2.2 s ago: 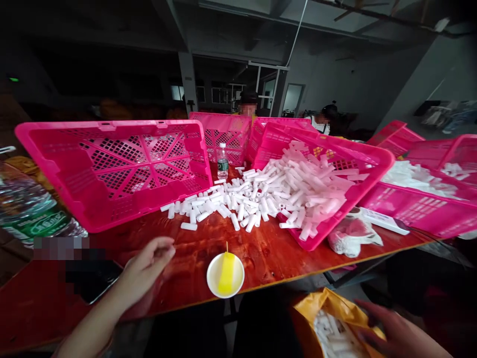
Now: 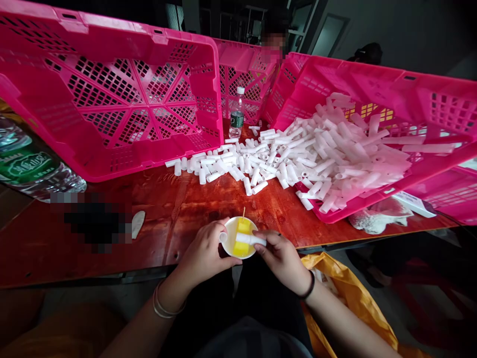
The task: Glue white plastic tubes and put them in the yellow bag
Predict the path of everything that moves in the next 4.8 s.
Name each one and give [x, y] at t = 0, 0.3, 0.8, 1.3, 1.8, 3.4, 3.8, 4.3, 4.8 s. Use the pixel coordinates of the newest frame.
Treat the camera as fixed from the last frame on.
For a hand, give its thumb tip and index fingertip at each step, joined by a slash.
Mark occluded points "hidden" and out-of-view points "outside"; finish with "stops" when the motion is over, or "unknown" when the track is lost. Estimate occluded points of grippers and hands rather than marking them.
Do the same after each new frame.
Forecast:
white plastic tube: hidden hidden hidden hidden hidden [269, 202] [248, 223] [249, 232] [249, 240]
short white plastic tube: hidden hidden hidden hidden hidden hidden [199, 218] [228, 233] [226, 232]
left hand: [238, 261]/[229, 233] [238, 261]/[229, 231] [239, 259]/[229, 225] [239, 259]/[229, 230] [225, 236]/[226, 228] unknown
right hand: [257, 245]/[249, 236] [258, 248]/[252, 238] [257, 247]/[249, 243] [259, 247]/[253, 239] [267, 240]/[265, 236] [269, 208]/[268, 205] [254, 227]/[247, 224] [258, 237]/[250, 233] [260, 243]/[252, 235]

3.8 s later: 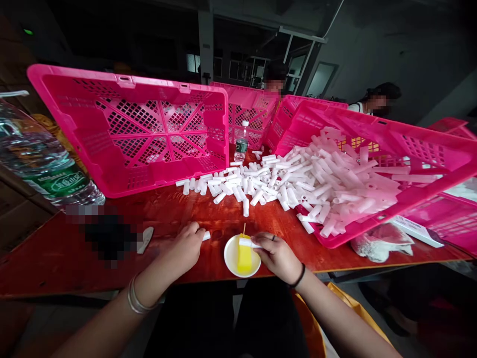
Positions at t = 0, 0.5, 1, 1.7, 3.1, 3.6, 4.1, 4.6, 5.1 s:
thin wooden stick: [244, 229] [244, 229] [244, 229] [244, 229] [244, 229] [243, 235] [244, 240] [249, 241] [254, 238]
white plastic tube: [250, 243] [252, 252] [251, 260] [251, 264] hidden hidden hidden hidden hidden
short white plastic tube: [205, 236] [231, 253] [230, 251] [230, 252] hidden hidden hidden hidden hidden
left hand: [197, 242]/[208, 238] [244, 290]/[237, 245] [241, 288]/[237, 242] [242, 287]/[237, 242] [242, 295]/[246, 243] [234, 279]/[227, 225] [239, 286]/[230, 227] stops
right hand: [257, 247]/[249, 243] [260, 257]/[252, 252] [262, 263]/[254, 255] [261, 269]/[256, 260] unknown

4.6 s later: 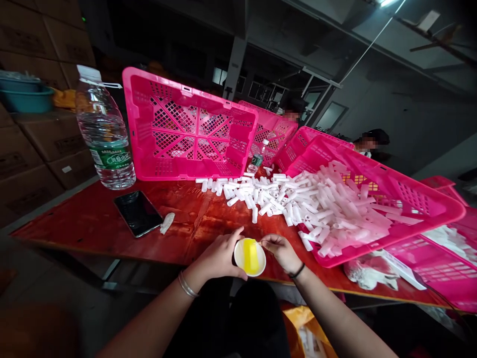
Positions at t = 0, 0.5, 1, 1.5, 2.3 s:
thin wooden stick: [259, 243] [265, 240] [264, 254] [268, 253] [274, 262]
left hand: [246, 283]/[244, 228] [246, 282]/[246, 228] [244, 278]/[247, 231] [243, 276]/[247, 229] [243, 274]/[248, 229]
right hand: [261, 241]/[259, 246] [269, 238]/[269, 243] [276, 254]/[271, 260] [277, 254]/[272, 259] [280, 263]/[277, 270]

